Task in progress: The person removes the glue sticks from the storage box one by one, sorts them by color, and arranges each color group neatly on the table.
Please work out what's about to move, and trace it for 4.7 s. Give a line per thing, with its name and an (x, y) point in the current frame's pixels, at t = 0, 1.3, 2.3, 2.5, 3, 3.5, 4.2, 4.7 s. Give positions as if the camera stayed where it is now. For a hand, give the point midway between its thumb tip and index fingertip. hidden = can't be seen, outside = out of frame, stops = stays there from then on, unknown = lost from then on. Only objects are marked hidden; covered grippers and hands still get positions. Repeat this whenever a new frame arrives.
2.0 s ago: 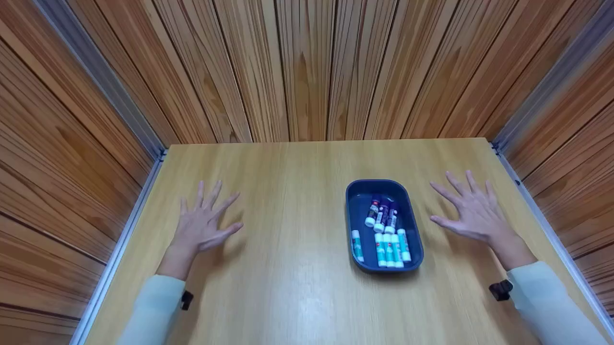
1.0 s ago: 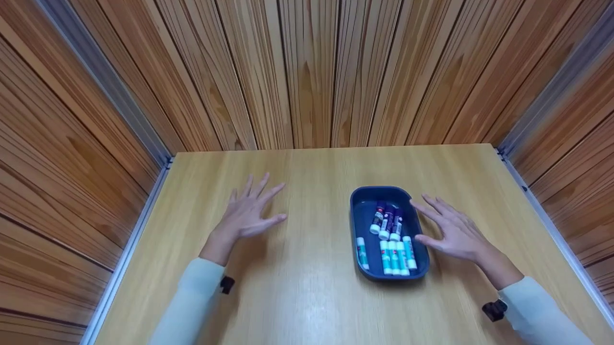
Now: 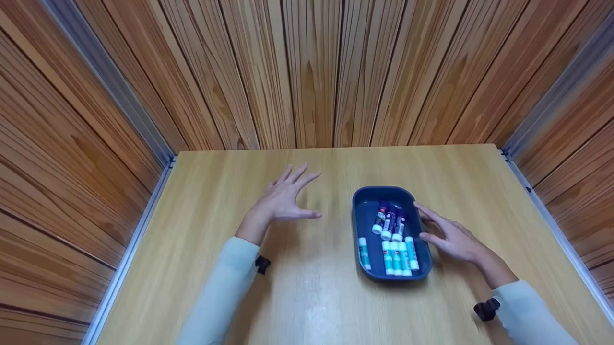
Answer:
left hand: (325, 194) (372, 195) (400, 208) (400, 211) (402, 214) (406, 218) (409, 223) (410, 223)

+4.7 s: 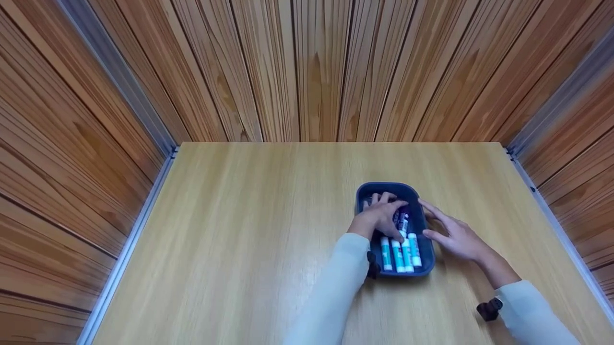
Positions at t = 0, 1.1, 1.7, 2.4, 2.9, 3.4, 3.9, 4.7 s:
purple glue stick: (404, 223) (404, 220) (401, 214) (398, 209) (392, 203) (377, 198) (355, 194) (321, 190)
left hand: (413, 220) (412, 217) (409, 211) (406, 208) (400, 200) (382, 194) (361, 192) (324, 190)

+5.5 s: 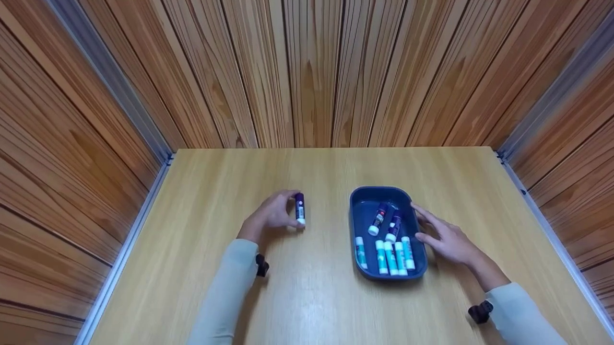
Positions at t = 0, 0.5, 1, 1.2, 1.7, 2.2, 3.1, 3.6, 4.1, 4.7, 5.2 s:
left hand: (306, 208) (304, 211) (304, 211) (304, 210) (307, 204) (324, 199) (366, 196) (396, 200) (405, 213) (406, 222) (406, 224)

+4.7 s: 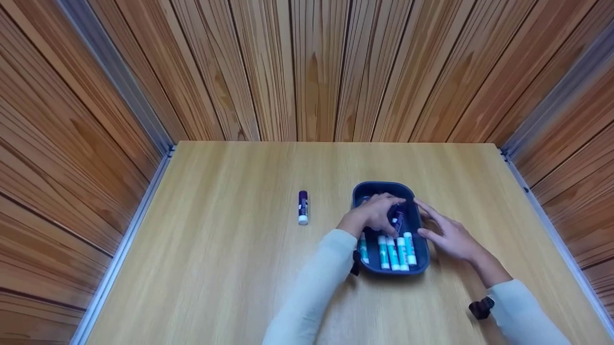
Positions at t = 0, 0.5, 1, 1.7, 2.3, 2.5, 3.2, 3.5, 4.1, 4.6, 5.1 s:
purple glue stick: (397, 221) (397, 221) (397, 221) (396, 220) (397, 219) (397, 217) (398, 213) (399, 209) (392, 209) (381, 201) (357, 190)
left hand: (409, 217) (408, 219) (407, 220) (406, 218) (407, 218) (407, 216) (407, 210) (407, 206) (401, 206) (388, 198) (364, 189)

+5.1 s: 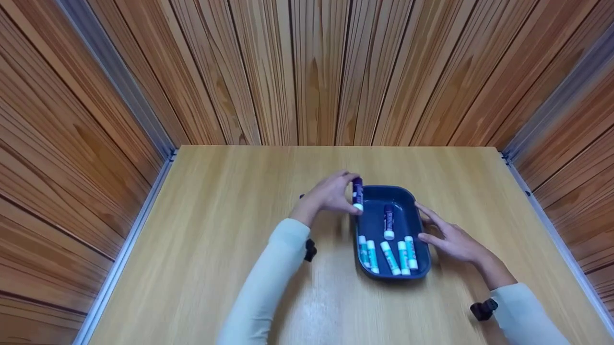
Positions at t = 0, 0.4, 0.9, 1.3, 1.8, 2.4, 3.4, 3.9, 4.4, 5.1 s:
purple glue stick: (358, 194) (332, 190) (304, 189) (287, 191) (285, 206) (289, 209) stops
left hand: (365, 193) (339, 189) (312, 188) (294, 190) (293, 204) (297, 208) (302, 209) (304, 204) (315, 201) (338, 202)

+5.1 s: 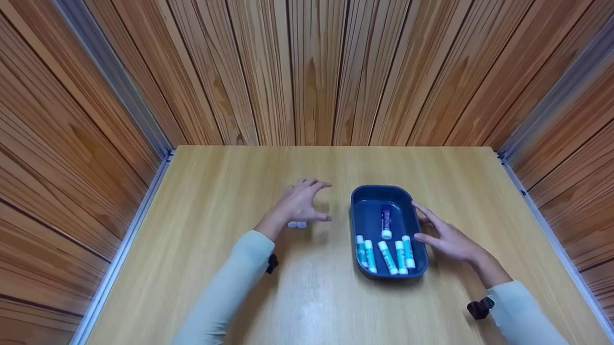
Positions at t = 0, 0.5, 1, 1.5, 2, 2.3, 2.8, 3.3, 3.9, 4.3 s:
left hand: (336, 202) (360, 200) (381, 202) (393, 201) (399, 207) (401, 210) (404, 213) stops

